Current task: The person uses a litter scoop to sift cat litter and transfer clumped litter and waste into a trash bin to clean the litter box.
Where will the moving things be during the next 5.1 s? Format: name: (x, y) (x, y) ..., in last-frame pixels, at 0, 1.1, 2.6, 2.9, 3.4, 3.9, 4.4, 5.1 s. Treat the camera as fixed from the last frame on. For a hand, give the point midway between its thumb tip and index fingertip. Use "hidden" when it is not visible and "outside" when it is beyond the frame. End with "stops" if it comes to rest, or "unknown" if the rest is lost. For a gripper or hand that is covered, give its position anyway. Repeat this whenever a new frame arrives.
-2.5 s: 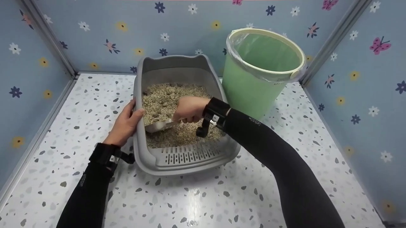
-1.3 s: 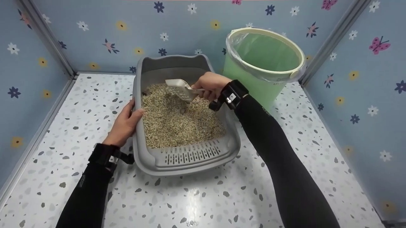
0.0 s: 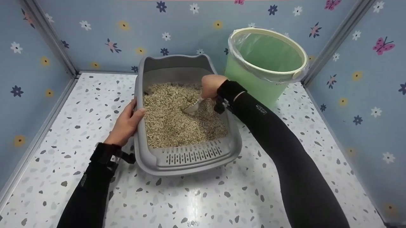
white slotted litter scoop: (193, 108) (182, 96) (164, 98) (163, 100) (164, 100) (161, 99) stops
right hand: (204, 93) (189, 87) (174, 94) stops

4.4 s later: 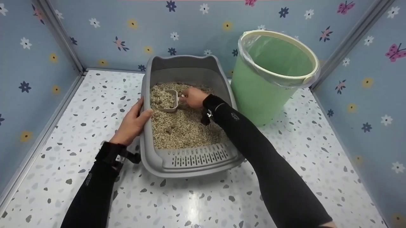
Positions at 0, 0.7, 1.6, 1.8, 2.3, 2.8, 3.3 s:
white slotted litter scoop: (167, 101) (167, 101) (166, 100) (166, 99) (174, 89) (199, 93) (202, 92)
right hand: (179, 97) (179, 97) (180, 97) (180, 97) (189, 93) (211, 101) (210, 104)

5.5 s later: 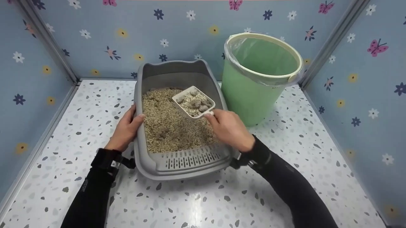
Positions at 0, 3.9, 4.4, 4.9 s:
white slotted litter scoop: (195, 103) hidden (196, 111) (197, 109)

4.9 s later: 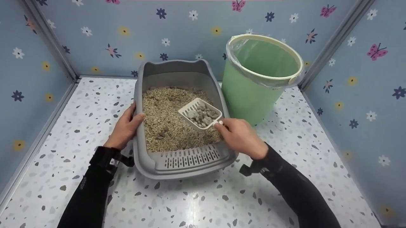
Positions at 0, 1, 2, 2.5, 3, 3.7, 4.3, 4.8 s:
white slotted litter scoop: (199, 109) (201, 104) (244, 49) (264, 50) (267, 53) (267, 50) (260, 44) (210, 103)

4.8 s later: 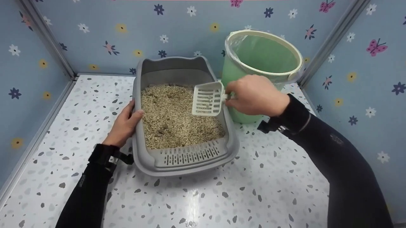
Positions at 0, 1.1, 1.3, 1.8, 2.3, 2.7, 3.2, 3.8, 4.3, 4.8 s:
white slotted litter scoop: (209, 99) (188, 119) (183, 130) (168, 137) (160, 117) (164, 98) (185, 91) (201, 87) (197, 89) (203, 92)
right hand: (222, 98) (202, 106) (194, 114) (175, 124) (174, 104) (177, 91) (192, 76) (200, 70) stops

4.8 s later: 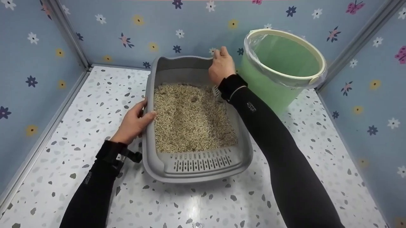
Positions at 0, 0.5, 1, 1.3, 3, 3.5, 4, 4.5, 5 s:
white slotted litter scoop: (216, 91) (212, 89) (207, 97) (202, 99) hidden (175, 95) (172, 92) (171, 91) (170, 90)
right hand: (213, 70) (211, 70) (212, 79) (209, 84) unknown

